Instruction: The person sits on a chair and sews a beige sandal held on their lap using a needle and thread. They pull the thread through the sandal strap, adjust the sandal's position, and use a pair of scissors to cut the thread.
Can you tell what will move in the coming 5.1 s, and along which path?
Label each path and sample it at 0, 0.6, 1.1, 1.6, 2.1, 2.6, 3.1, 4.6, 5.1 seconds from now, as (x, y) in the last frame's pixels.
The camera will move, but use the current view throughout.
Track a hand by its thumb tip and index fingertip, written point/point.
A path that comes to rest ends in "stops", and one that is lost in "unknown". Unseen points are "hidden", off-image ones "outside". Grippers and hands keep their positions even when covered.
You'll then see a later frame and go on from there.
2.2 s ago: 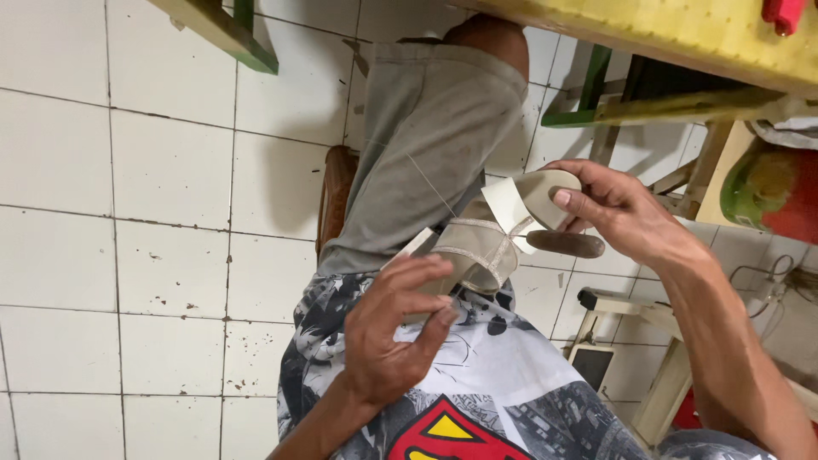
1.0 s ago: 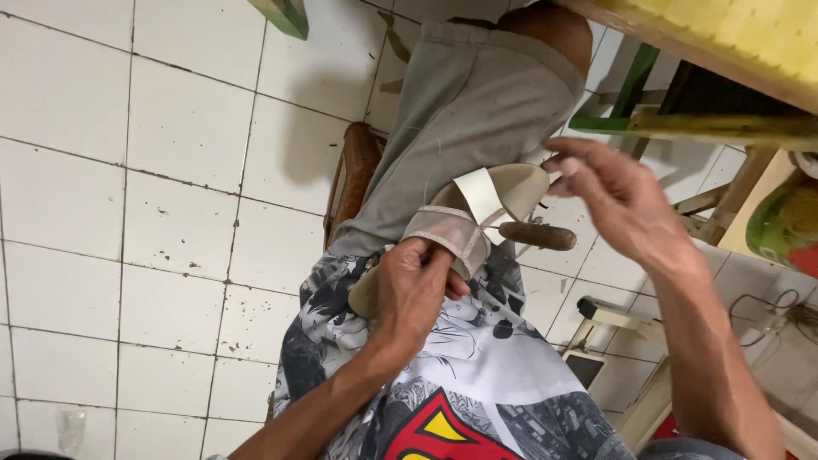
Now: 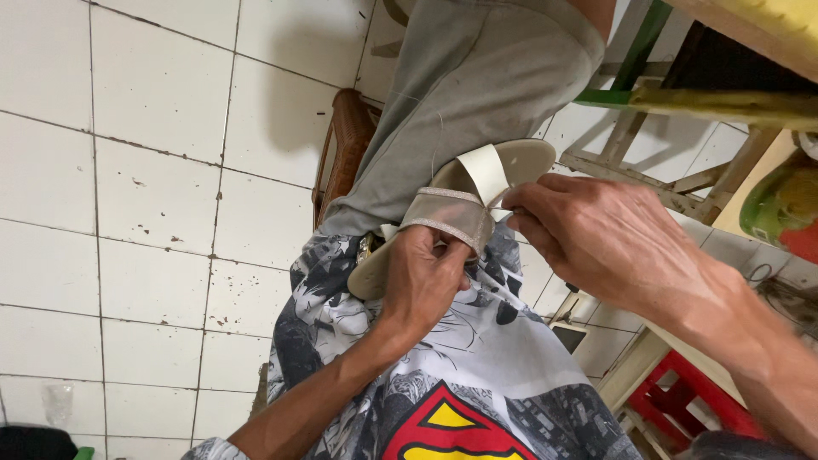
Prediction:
wooden-handled sewing awl: (511, 211) hidden hidden hidden (523, 213) (514, 217) (526, 227) (532, 227) (589, 234)
thin pale sewing thread: (437, 147) hidden hidden hidden (429, 162) (423, 162) (421, 166) (420, 164) (531, 219)
left hand: (465, 237)/(466, 251) (464, 237)/(460, 262) (465, 236)/(466, 256) (468, 233)/(467, 253) (458, 264)/(462, 251) (456, 248)/(452, 248) (438, 234)/(437, 253) (433, 234)/(439, 253) (428, 233)/(428, 262)
right hand: (511, 220)/(509, 205) (529, 204)/(533, 222) (535, 203)/(531, 227) (528, 210)/(517, 200) (522, 219)/(518, 222) (521, 223)/(514, 226) (519, 217)/(498, 222) (516, 216)/(504, 228) (575, 220)/(556, 239)

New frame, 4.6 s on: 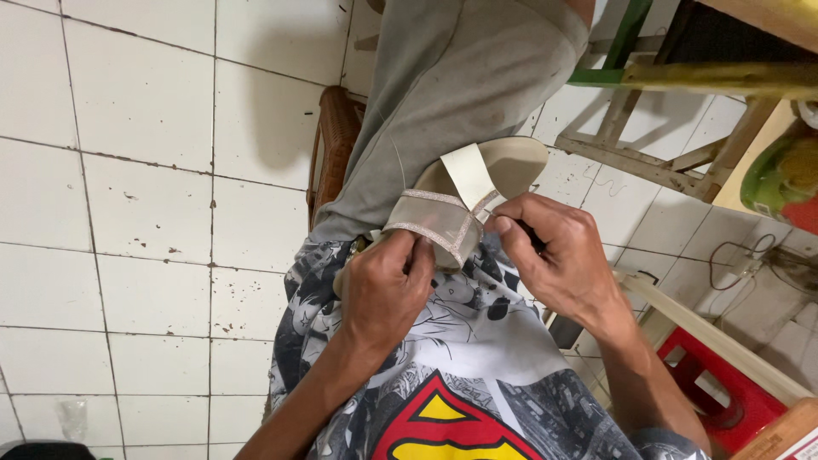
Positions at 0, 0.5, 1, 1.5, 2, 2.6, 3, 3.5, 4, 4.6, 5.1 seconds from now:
beige sandal with white and mesh straps: (445, 213) (444, 213) (446, 215) (442, 215) (442, 215) (450, 215) (457, 213) (464, 213) (453, 213) (445, 211) (445, 210)
wooden-handled sewing awl: (519, 227) (576, 234) (572, 232) (563, 231) (552, 231) (551, 235) (540, 251) (546, 256) (531, 235) (516, 230) (515, 226)
thin pale sewing thread: (400, 169) (516, 220) (513, 216) (471, 221) (492, 218) (495, 226) (496, 234) (498, 232) (462, 230) (458, 229) (455, 228)
left hand: (419, 239)/(427, 257) (413, 240)/(416, 269) (404, 251)/(421, 249) (402, 251)/(419, 248) (404, 252)/(421, 248) (410, 254)/(425, 250) (407, 248)/(422, 247) (411, 256)/(426, 257) (404, 260)/(420, 264) (411, 260)/(427, 260) (412, 261)/(428, 262)
right hand: (502, 218)/(490, 230) (560, 220)/(543, 239) (554, 226)/(549, 228) (496, 217)/(478, 208) (525, 246)/(523, 251) (529, 250)/(522, 248) (525, 254)/(517, 250) (514, 247)/(517, 231) (496, 229)/(497, 214) (492, 220)/(494, 220) (510, 230)/(502, 228)

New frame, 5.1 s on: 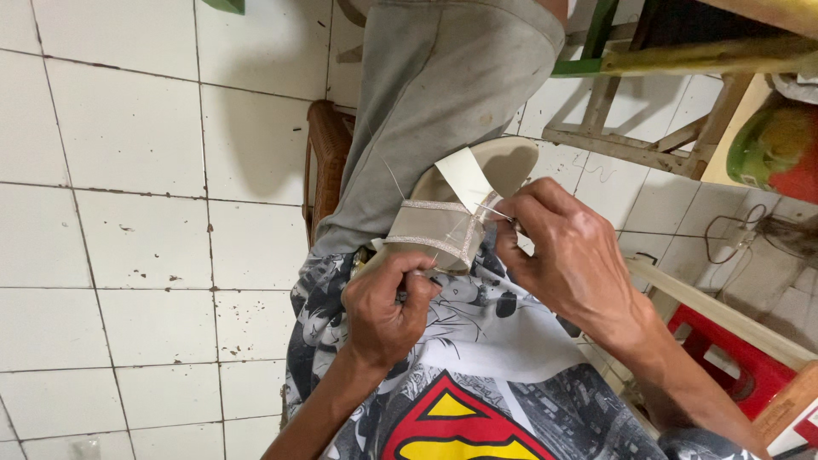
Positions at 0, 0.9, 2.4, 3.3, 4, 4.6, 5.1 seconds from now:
beige sandal with white and mesh straps: (445, 213) (464, 214) (470, 210) (467, 213) (464, 213) (464, 212) (471, 212)
wooden-handled sewing awl: (514, 222) (577, 254) (508, 233) (566, 242) (544, 248) (516, 267) (510, 241)
thin pale sewing thread: (456, 230) (488, 241) (478, 223) (516, 233) (507, 239) (480, 250) (474, 232)
left hand: (418, 266)/(433, 265) (405, 257)/(417, 257) (428, 264)/(438, 253) (455, 277)/(443, 242) (445, 259)/(432, 228) (448, 259)/(434, 231) (468, 266)/(446, 230)
right hand: (510, 228)/(501, 225) (543, 273)/(532, 271) (491, 221)/(492, 220) (542, 230)/(534, 223) (547, 253)/(530, 228) (478, 269)/(490, 250) (482, 235)/(489, 207)

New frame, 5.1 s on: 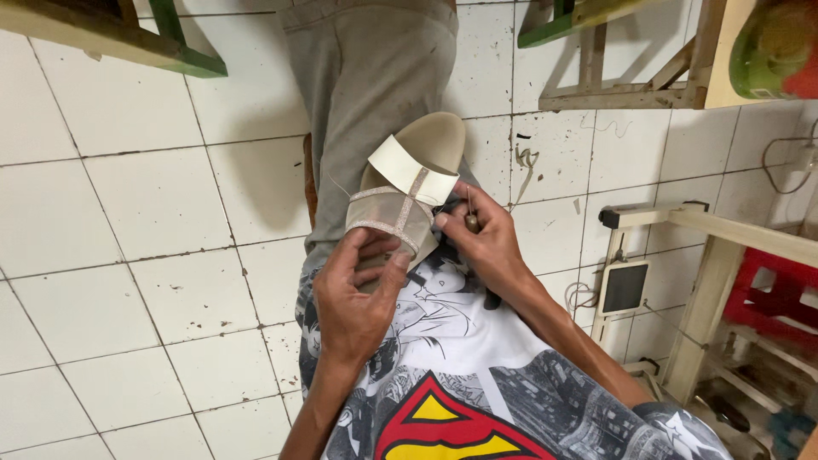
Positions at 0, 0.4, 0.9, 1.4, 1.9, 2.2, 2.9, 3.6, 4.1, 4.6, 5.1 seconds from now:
wooden-handled sewing awl: (472, 220) (476, 249) (510, 222) (542, 231) (577, 258) (558, 260) (463, 194) (447, 190) (445, 186) (435, 189) (442, 189)
thin pale sewing thread: (435, 220) (433, 238) (452, 211) (465, 215) (487, 237) (470, 248) (415, 219) (369, 212) (388, 239) (390, 229) (394, 260)
left hand: (406, 253)/(385, 224) (418, 262)/(385, 231) (414, 264)/(386, 247) (403, 249)/(381, 246) (393, 259)/(374, 244) (374, 249)/(362, 251) (389, 247)/(385, 246) (321, 227)/(330, 188) (366, 269)/(366, 254) (376, 237)/(375, 258) (399, 288)/(397, 285)
right hand: (441, 220)/(445, 192) (440, 255)/(440, 250) (477, 216)/(472, 224) (507, 229)/(502, 231) (537, 270)/(531, 265) (522, 272)/(519, 258) (441, 190)/(426, 180) (430, 184)/(424, 184) (430, 181)/(423, 184) (418, 182)/(414, 185) (427, 183)/(422, 186)

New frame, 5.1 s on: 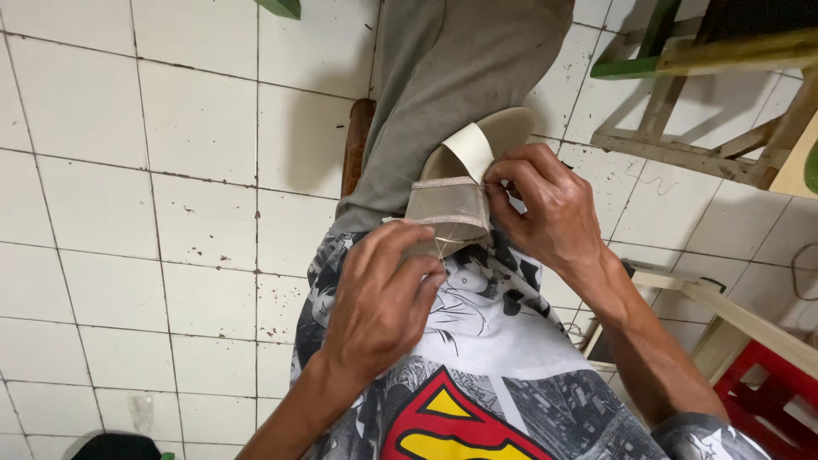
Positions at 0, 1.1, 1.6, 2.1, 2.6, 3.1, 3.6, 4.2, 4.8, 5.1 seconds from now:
wooden-handled sewing awl: (510, 189) (505, 188) (503, 189) (503, 187) (499, 187) (499, 193) (522, 186) (535, 176) (515, 177) (506, 177)
thin pale sewing thread: (441, 244) (447, 228) (445, 240) (355, 277) (306, 249) (454, 206) (477, 183) stops
left hand: (439, 273)/(438, 269) (437, 239)/(438, 235) (439, 258)/(440, 258) (302, 317)/(303, 304) outside (428, 247)/(448, 235) (435, 200)/(425, 211) (427, 203)/(422, 227) (426, 216)/(426, 234) (427, 220)/(431, 232)
right hand: (495, 178)/(491, 179) (488, 177)/(482, 177) (489, 179)/(484, 178) (491, 180)/(483, 175) (486, 180)/(480, 178) (484, 184)/(480, 183) (502, 180)/(501, 179) (507, 170)/(504, 167) (516, 190)/(529, 202) (504, 193)/(510, 199)

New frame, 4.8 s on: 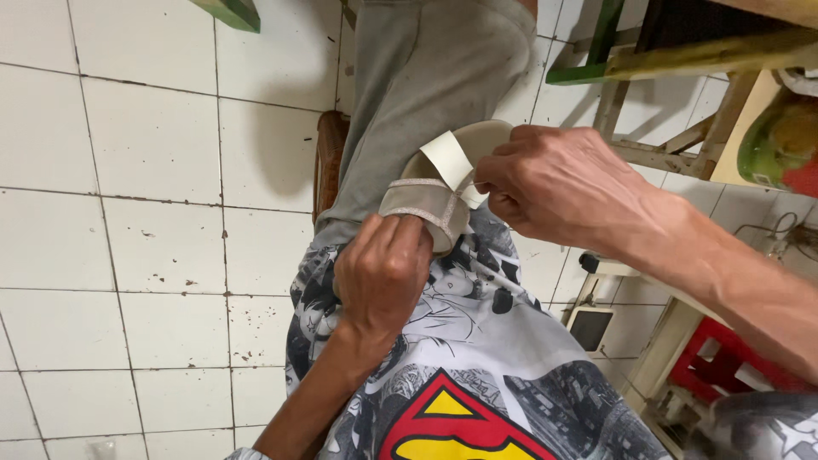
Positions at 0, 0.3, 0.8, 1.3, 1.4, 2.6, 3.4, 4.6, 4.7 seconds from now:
wooden-handled sewing awl: (499, 179) (490, 179) (491, 185) (550, 194) (580, 196) (744, 91) (529, 176) (506, 181) (505, 183)
thin pale sewing thread: (467, 187) (463, 187) (456, 191) (485, 192) (499, 190) (623, 114) (474, 182) (453, 192) (452, 192)
left hand: (414, 222)/(416, 240) (416, 226)/(420, 238) (426, 226)/(429, 225) (419, 214)/(417, 231) (419, 214)/(417, 232) (428, 217)/(421, 229) (426, 222)/(418, 235) (387, 226)/(402, 227) (388, 224)/(402, 227)
right hand: (501, 192)/(513, 203) (489, 195)/(495, 201) (467, 197)/(465, 193) (534, 180)/(534, 185) (556, 175)/(557, 184) (710, 85)/(723, 87) (484, 189)/(491, 176) (471, 183)/(470, 175) (471, 181)/(468, 173)

